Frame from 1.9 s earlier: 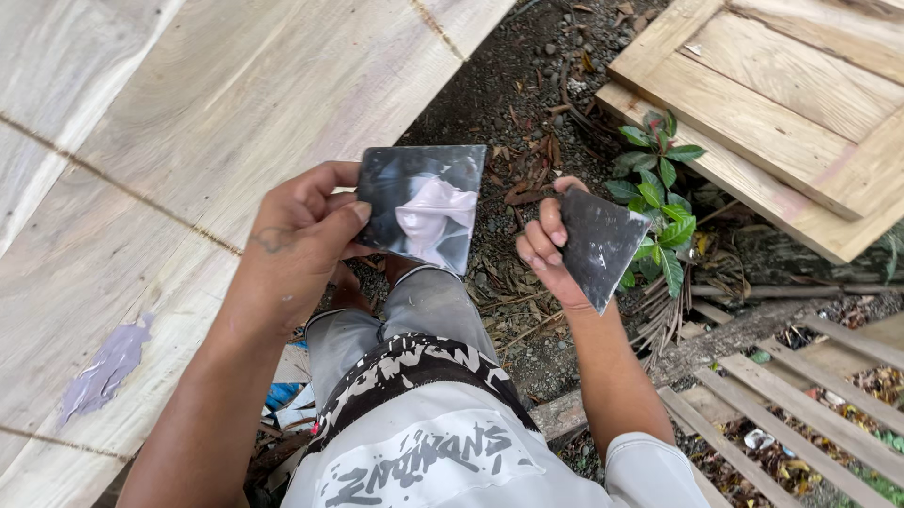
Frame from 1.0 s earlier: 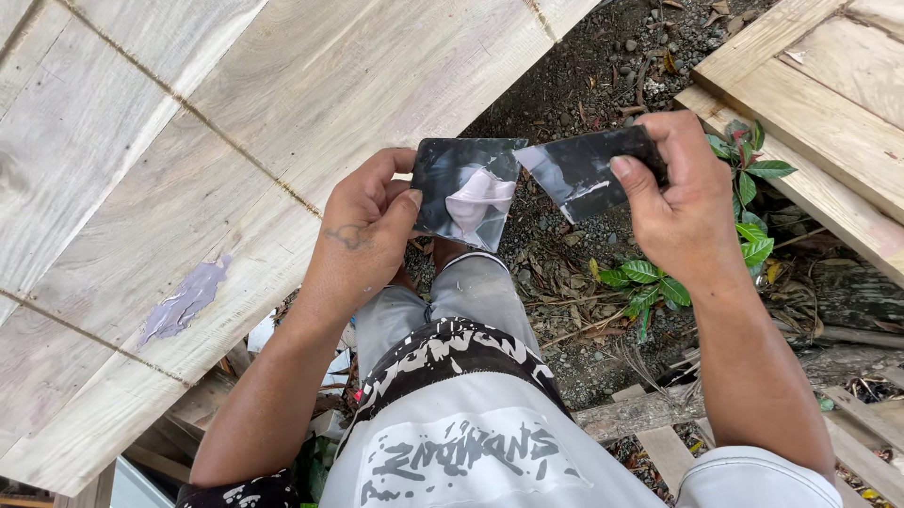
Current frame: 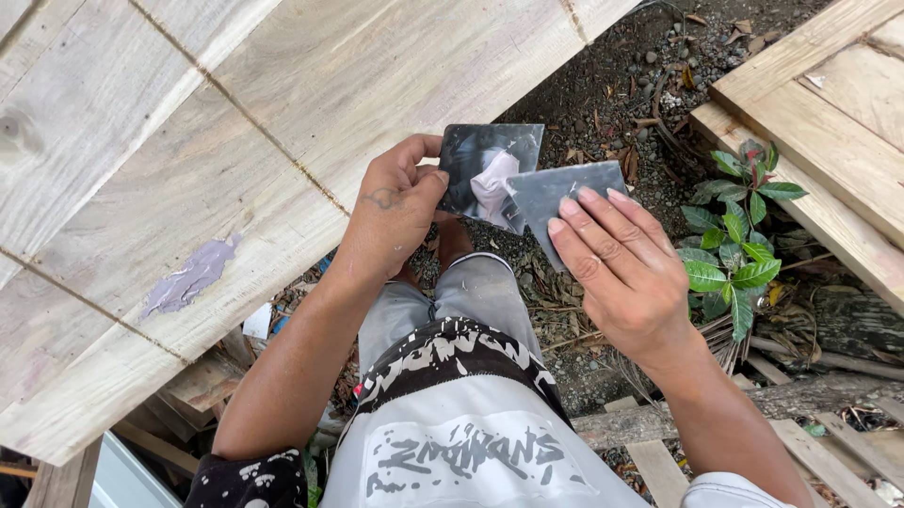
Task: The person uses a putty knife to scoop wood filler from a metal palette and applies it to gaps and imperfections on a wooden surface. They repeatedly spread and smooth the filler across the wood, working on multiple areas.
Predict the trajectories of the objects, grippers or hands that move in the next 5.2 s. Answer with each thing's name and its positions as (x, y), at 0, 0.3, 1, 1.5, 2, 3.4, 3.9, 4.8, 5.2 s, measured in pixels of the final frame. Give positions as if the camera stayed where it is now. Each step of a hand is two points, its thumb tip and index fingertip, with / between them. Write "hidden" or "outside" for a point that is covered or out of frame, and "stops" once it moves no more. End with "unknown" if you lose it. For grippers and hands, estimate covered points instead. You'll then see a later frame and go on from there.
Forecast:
metal palette with mound of filler: (489, 169) (489, 152) (488, 169) (475, 188) (464, 199) (396, 283) (384, 294) stops
flat metal putty knife: (565, 209) (557, 185) (559, 180) (524, 222) (496, 224) (451, 151) (464, 167) (465, 152) (465, 173)
left hand: (445, 171)/(463, 149) (443, 165)/(464, 145) (440, 170)/(459, 152) (437, 196)/(451, 180) (431, 205)/(443, 192) (365, 298)/(374, 281) (350, 311)/(358, 291) stops
right hand: (574, 238)/(550, 214) (574, 235)/(545, 212) (599, 198)/(588, 180) (560, 242)/(528, 226) (533, 230)/(505, 219) (470, 182)/(442, 159) (468, 201)/(444, 178) (477, 182)/(454, 156) (471, 202)/(446, 184)

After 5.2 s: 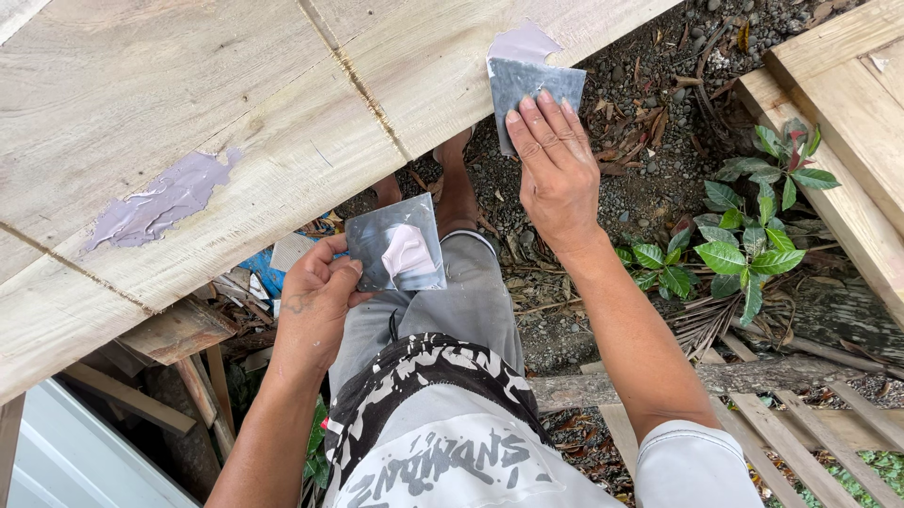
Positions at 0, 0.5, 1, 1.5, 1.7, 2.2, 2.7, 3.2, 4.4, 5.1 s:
metal palette with mound of filler: (395, 246) (402, 241) (394, 237) (422, 138) (410, 47) outside outside outside outside outside
flat metal putty knife: (533, 102) (589, 108) (620, 71) (638, 29) outside outside outside outside outside outside
left hand: (357, 264)/(366, 242) (362, 254)/(372, 232) (354, 254)/(362, 231) (379, 155)/(391, 131) (361, 78)/(371, 47) (254, 42)/(259, 8) (163, 29)/outside (141, 32)/(154, 1) (226, 21)/outside (341, 29)/(332, 3)
right hand: (530, 142)/(507, 112) (608, 115)/(608, 90) (641, 78)/(641, 59) (681, 31)/outside outside outside outside outside outside outside

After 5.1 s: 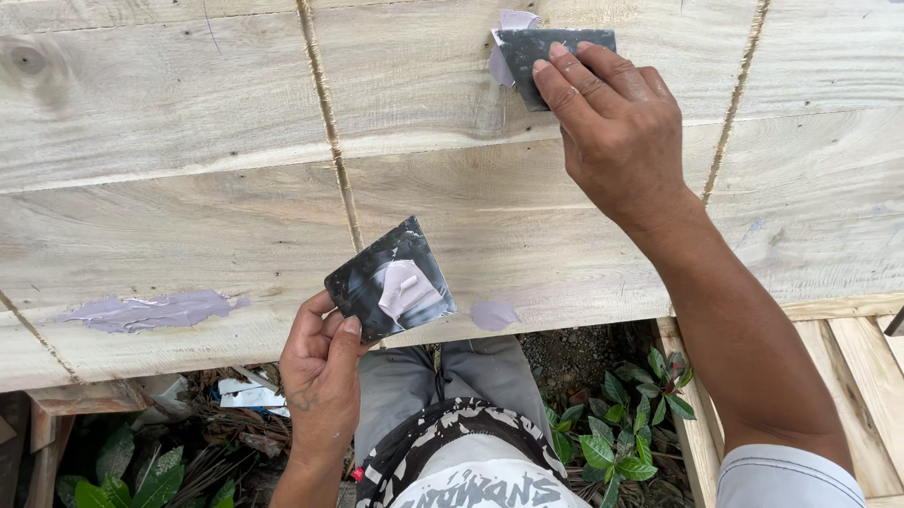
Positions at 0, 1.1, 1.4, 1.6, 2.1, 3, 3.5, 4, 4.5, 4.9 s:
metal palette with mound of filler: (391, 282) (410, 273) (418, 262) (405, 267) (355, 278) (367, 276) (370, 301) (354, 315) (384, 315) (557, 310)
flat metal putty knife: (551, 63) (604, 94) (582, 157) (560, 150) (573, 152) (485, 294) (418, 337) (461, 332) (527, 362) (724, 399)
left hand: (353, 320)/(354, 290) (376, 312)/(372, 285) (383, 299)/(383, 268) (368, 302)/(371, 271) (316, 313)/(318, 283) (324, 304)/(332, 275) (328, 326)/(335, 298) (310, 338)/(315, 309) (337, 328)/(353, 292) (504, 315)/(523, 284)
right hand: (565, 93)/(546, 75) (635, 106)/(609, 107) (606, 185)/(588, 156) (573, 185)/(551, 157) (583, 182)/(562, 157) (512, 327)/(507, 303) (451, 369)/(400, 358) (494, 370)/(448, 347) (563, 365)/(559, 345) (764, 412)/(768, 379)

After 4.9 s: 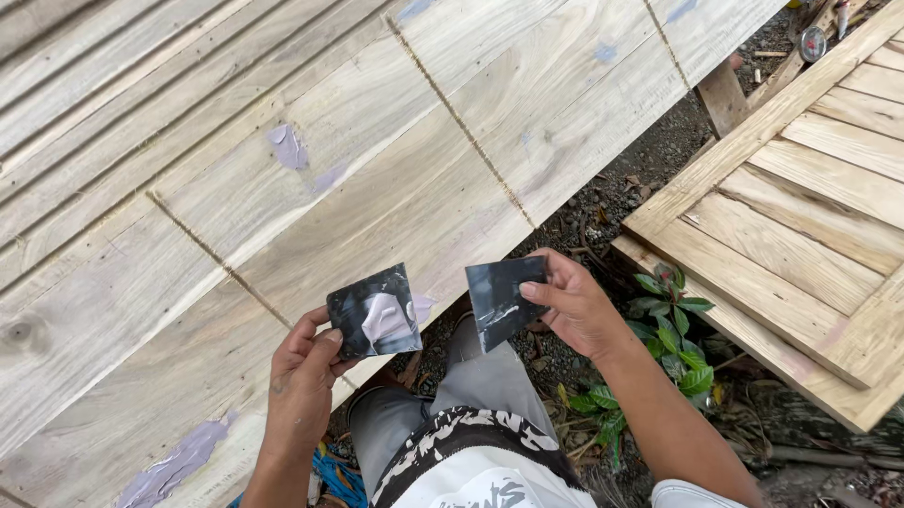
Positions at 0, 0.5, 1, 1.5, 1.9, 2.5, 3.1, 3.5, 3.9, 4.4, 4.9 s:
metal palette with mound of filler: (376, 313) (487, 211) (425, 251) (371, 301) (370, 308) (362, 273) (301, 288) (107, 339) (28, 371) stops
flat metal putty knife: (506, 299) (642, 190) (585, 203) (481, 228) (429, 249) (436, 252) (353, 286) (99, 187) outside (15, 137) (12, 127)
left hand: (334, 335)/(344, 311) (452, 218)/(454, 196) (394, 274)/(394, 252) (348, 328)/(346, 305) (342, 337)/(343, 312) (327, 294)/(337, 268) (268, 315)/(284, 291) (60, 364)/(83, 333) outside/(10, 374) stops
right hand: (526, 290)/(523, 270) (659, 176)/(651, 162) (594, 200)/(593, 188) (489, 220)/(483, 205) (420, 237)/(420, 228) (449, 248)/(436, 242) (381, 274)/(357, 278) (92, 169)/(80, 158) outside (53, 148)/(7, 151) (49, 132)/(2, 136)

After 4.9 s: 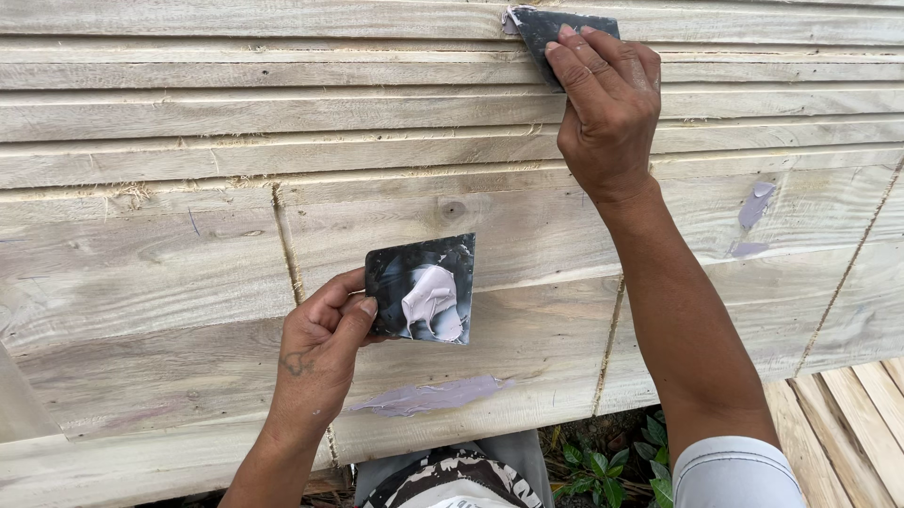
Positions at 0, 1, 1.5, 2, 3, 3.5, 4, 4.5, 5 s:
flat metal putty knife: (561, 42) (550, 64) (603, 14) (574, 31) (606, 22) (572, 32) (587, 28) (553, 29) (638, 133)
right hand: (581, 70)/(551, 48) (571, 81)/(542, 70) (634, 25)/(596, 4) (609, 43)/(574, 20) (643, 27)/outside (613, 42)/(573, 8) (625, 37)/(585, 10) (589, 43)/(549, 22) (668, 137)/(665, 144)

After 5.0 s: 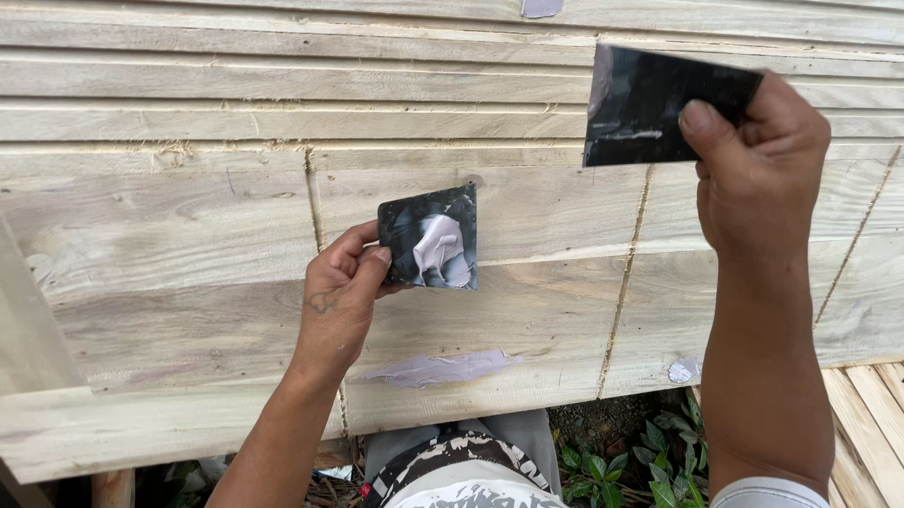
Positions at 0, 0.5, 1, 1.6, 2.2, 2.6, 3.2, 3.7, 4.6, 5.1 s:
metal palette with mound of filler: (429, 240) (415, 267) (358, 363) (111, 417) (101, 471) (91, 470) (81, 479) (92, 484) (82, 470) (47, 476)
flat metal putty knife: (667, 106) (477, 322) (420, 381) (347, 364) (253, 418) (73, 479) (95, 469) outside (30, 437) (27, 387)
left hand: (385, 250)/(401, 226) (378, 294)/(381, 268) (324, 395)/(324, 368) (89, 457)/(85, 433) (81, 504)/(85, 482) (68, 498)/(74, 468) (55, 504)/(60, 469) (66, 505)/(71, 472) (59, 500)/(61, 470) (23, 505)/(27, 475)
right hand: (696, 111)/(691, 118) (490, 328)/(473, 314) (450, 389)/(407, 399) (369, 378)/(360, 355) (257, 422)/(256, 403) (91, 478)/(68, 473) (88, 467)/(92, 457) outside (31, 434)/(19, 423) (63, 410)/(10, 402)

